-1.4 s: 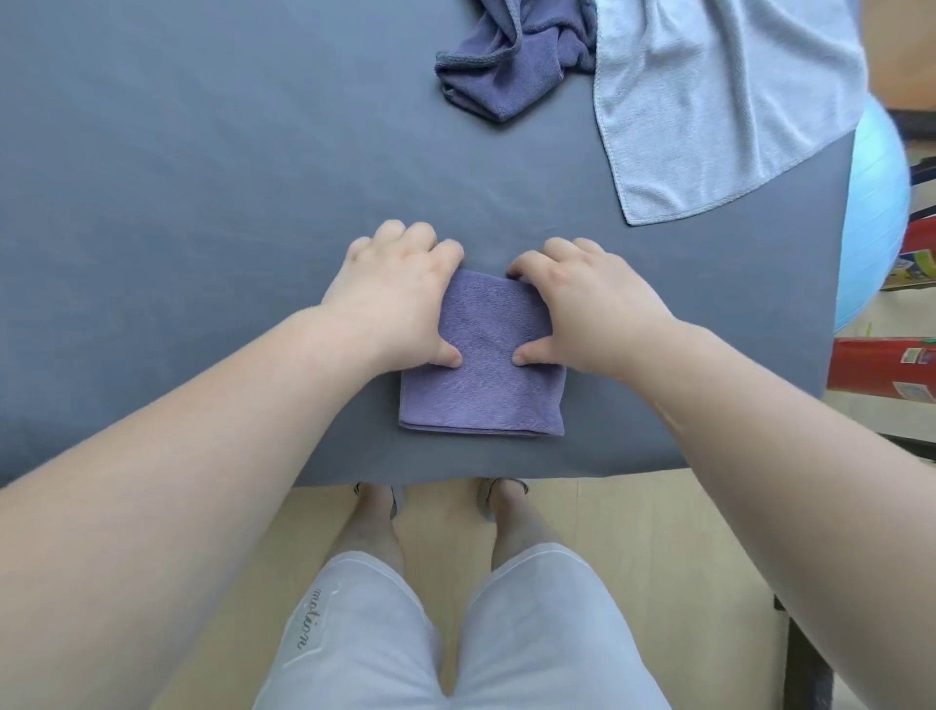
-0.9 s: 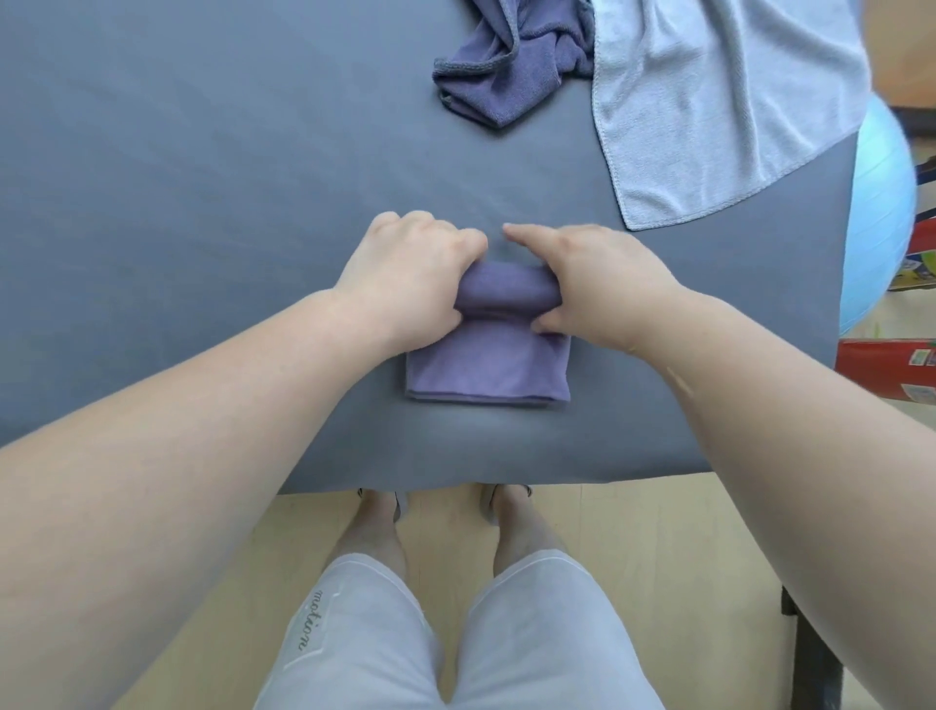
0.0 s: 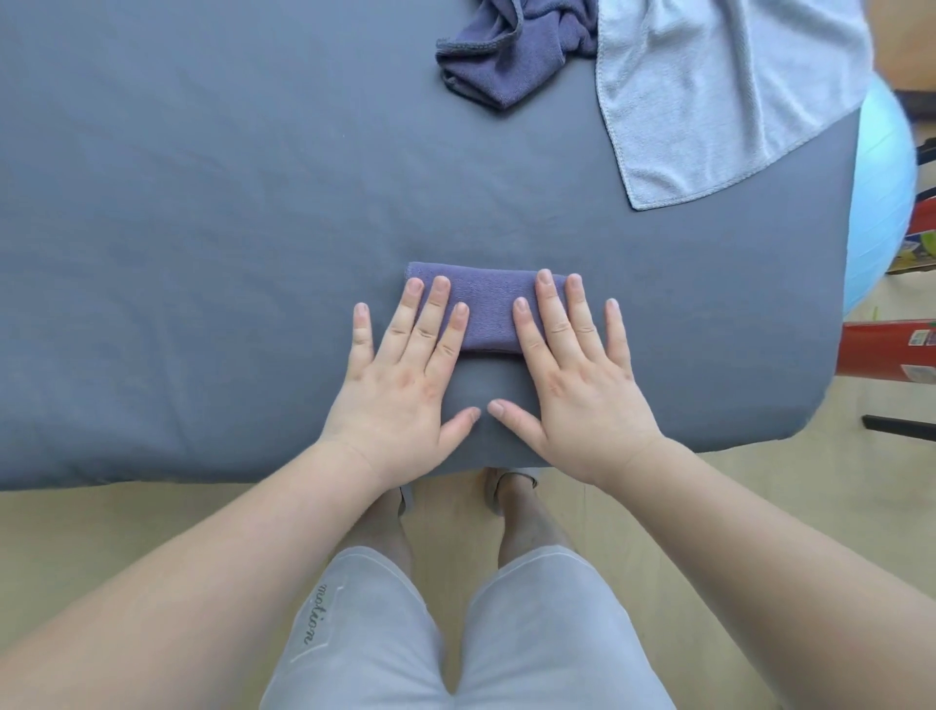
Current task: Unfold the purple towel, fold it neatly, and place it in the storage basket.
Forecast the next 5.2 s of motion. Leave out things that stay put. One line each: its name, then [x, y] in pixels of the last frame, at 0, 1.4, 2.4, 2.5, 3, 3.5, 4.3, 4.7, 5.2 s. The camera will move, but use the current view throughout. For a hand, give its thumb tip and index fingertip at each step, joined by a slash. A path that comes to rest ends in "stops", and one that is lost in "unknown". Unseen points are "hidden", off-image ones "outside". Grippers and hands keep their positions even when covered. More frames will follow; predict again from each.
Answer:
folded purple towel: [490, 309] [493, 310] [694, 299] [744, 296] hidden hidden outside outside outside
left hand: [474, 404]/[452, 304] [513, 331]/[483, 257] unknown
right hand: [496, 395]/[529, 300] [490, 342]/[517, 262] unknown

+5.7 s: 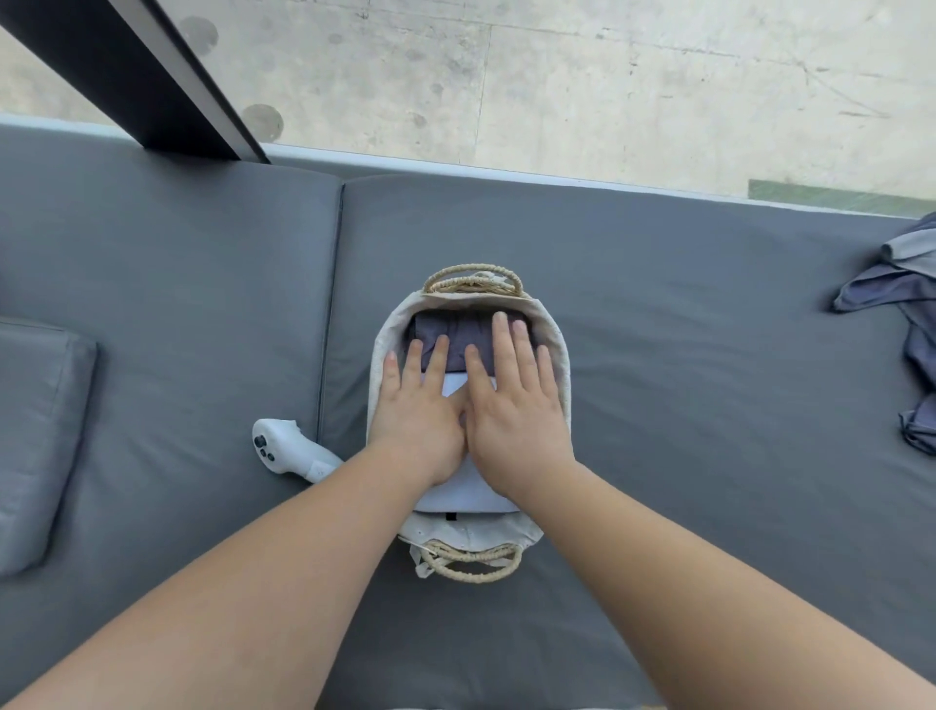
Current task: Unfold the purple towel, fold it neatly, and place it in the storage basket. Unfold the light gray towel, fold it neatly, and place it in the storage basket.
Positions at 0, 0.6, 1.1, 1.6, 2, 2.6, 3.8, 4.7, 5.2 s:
left hand: [469, 410]/[475, 358] [471, 430]/[458, 373] [478, 417]/[460, 356] [457, 410]/[442, 339] [457, 405]/[445, 338] [479, 524]/[447, 438] outside outside outside
right hand: [470, 403]/[478, 351] [480, 426]/[481, 376] [500, 474]/[488, 414] [515, 405]/[510, 343] [508, 399]/[505, 344] [596, 499]/[582, 430] outside outside outside

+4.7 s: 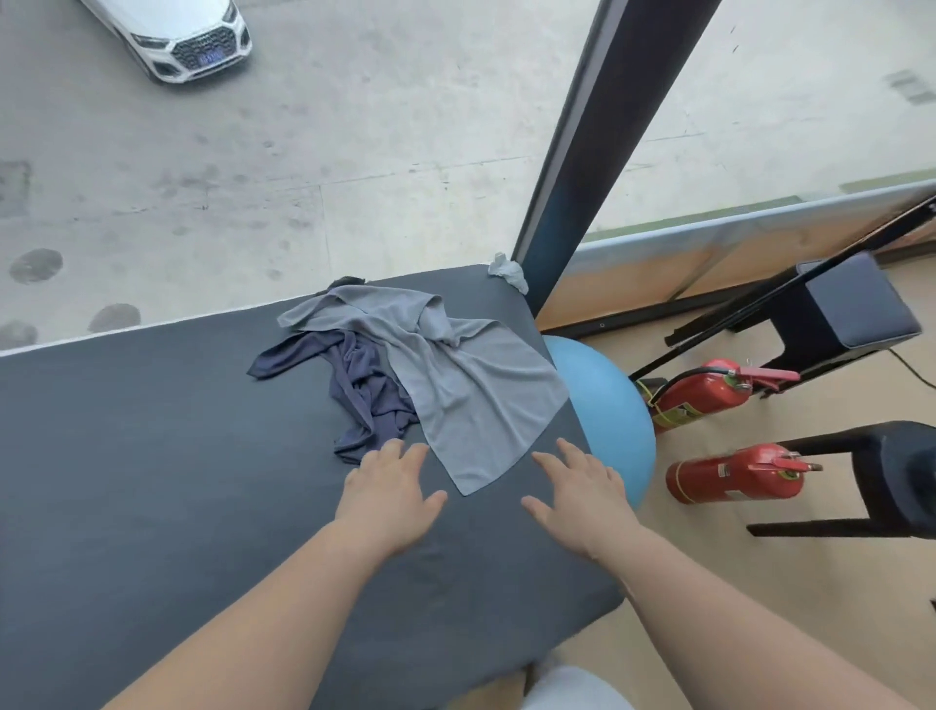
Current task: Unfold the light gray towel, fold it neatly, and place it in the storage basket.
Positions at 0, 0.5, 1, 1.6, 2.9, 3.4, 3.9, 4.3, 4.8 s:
light gray towel: [453, 373] [453, 373] [466, 369] [454, 370] outside [454, 677] [435, 550] [441, 533] [441, 538]
left hand: [444, 487]/[423, 448] [469, 438]/[448, 422] [483, 422]/[465, 411] [481, 466]/[494, 420] outside [408, 650]/[397, 673] [402, 472]/[390, 458] [431, 533]/[402, 491] [398, 601]/[355, 582]
right hand: [523, 493]/[536, 448] [513, 452]/[509, 429] [503, 447]/[507, 416] [523, 434]/[510, 436] outside [554, 593]/[574, 612] [475, 468]/[481, 434] [443, 502]/[452, 448] [400, 570]/[393, 514]

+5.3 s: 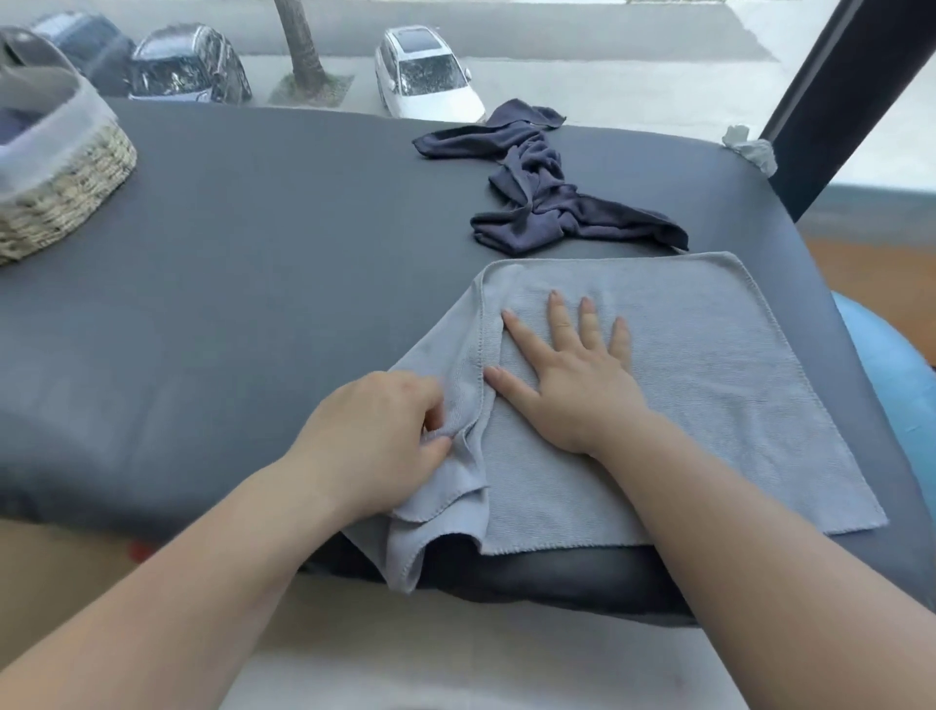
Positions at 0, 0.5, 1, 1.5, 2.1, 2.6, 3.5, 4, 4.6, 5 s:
light gray towel: [570, 410] [548, 410] [547, 414] [550, 406] [547, 388] [542, 383] [491, 389] [465, 385] [425, 379] [452, 389]
left hand: [456, 430]/[438, 427] [412, 377]/[379, 366] [394, 502]/[402, 465] [290, 239]/[286, 242] [274, 360]/[272, 336] [281, 367]/[243, 377] [202, 387]/[184, 412] [177, 457]/[169, 434] [102, 432]/[99, 428] [209, 405]/[199, 416]
right hand: [489, 366]/[509, 305] [484, 370]/[508, 304] [485, 371]/[508, 306] [487, 369]/[509, 305] [456, 344]/[493, 299] [313, 354]/[327, 308] [314, 343]/[334, 283] [187, 316]/[220, 310] [170, 246]/[217, 274] [258, 197]/[290, 233]

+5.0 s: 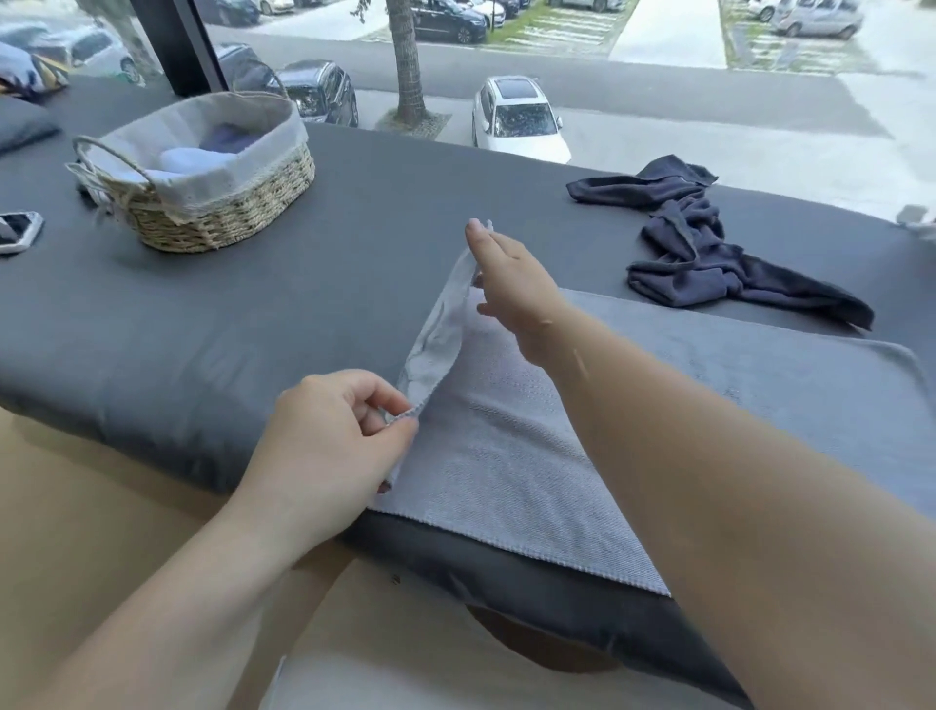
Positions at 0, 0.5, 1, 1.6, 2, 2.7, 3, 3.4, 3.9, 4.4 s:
light gray towel: [636, 439] [697, 450] [769, 468] [777, 469] [718, 463] [640, 438] [602, 416] [614, 417] [632, 419] [638, 418]
left hand: [411, 414]/[406, 424] [721, 496]/[731, 507] [916, 568]/[931, 584] outside [602, 336]/[570, 322] [534, 284]/[522, 287] [528, 290]/[507, 274] [777, 603]/[713, 519] [773, 494]/[711, 519] [849, 572]/[792, 580]
right hand: [466, 226]/[469, 260] [768, 248]/[698, 273] outside/[844, 324] outside/[841, 341] [703, 376]/[698, 329] [560, 373]/[581, 323] [595, 360]/[629, 316] [689, 351]/[706, 319] [723, 326]/[720, 348] [754, 380]/[762, 325]

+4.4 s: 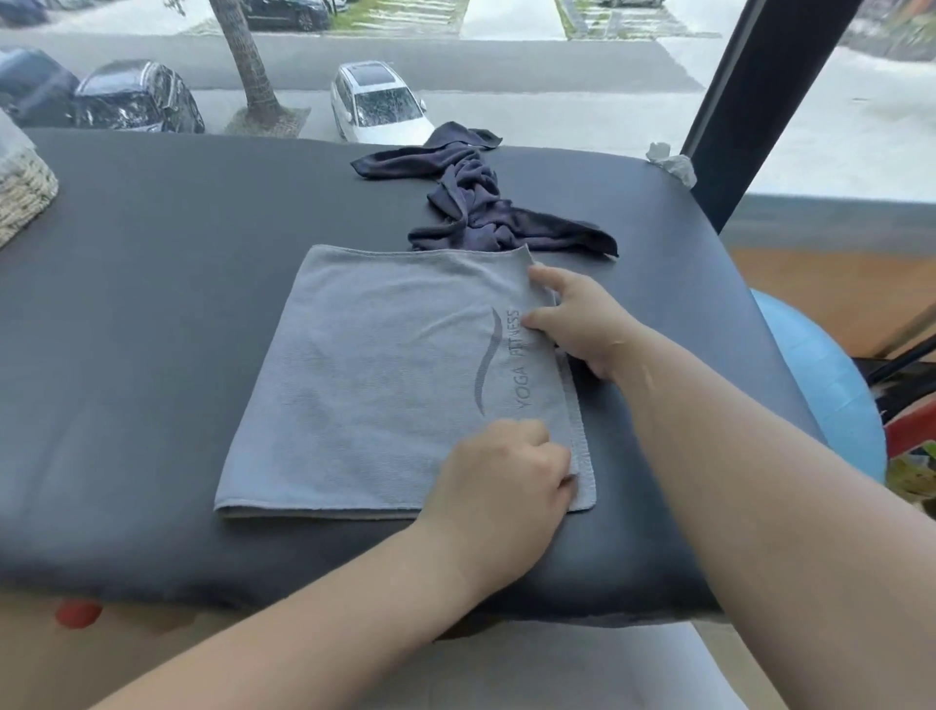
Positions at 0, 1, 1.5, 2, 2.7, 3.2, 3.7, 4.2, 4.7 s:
light gray towel: [412, 381] [442, 385] [450, 389] [446, 386] [452, 392] [447, 370] [438, 390] [435, 410] [431, 431]
left hand: [571, 473]/[543, 493] [500, 358]/[482, 383] [447, 358]/[395, 293] [430, 315]/[381, 255] [367, 266]/[367, 269] [354, 218]/[360, 221] [300, 340]/[319, 336] [275, 452]/[298, 449] [251, 462]/[265, 470]
right hand: [521, 320]/[527, 269] [499, 308]/[516, 279] [457, 354]/[488, 295] [471, 304]/[507, 261] [520, 268]/[507, 258] [550, 248]/[526, 239] [567, 359]/[551, 349] [582, 466]/[566, 463] [590, 483]/[567, 486]

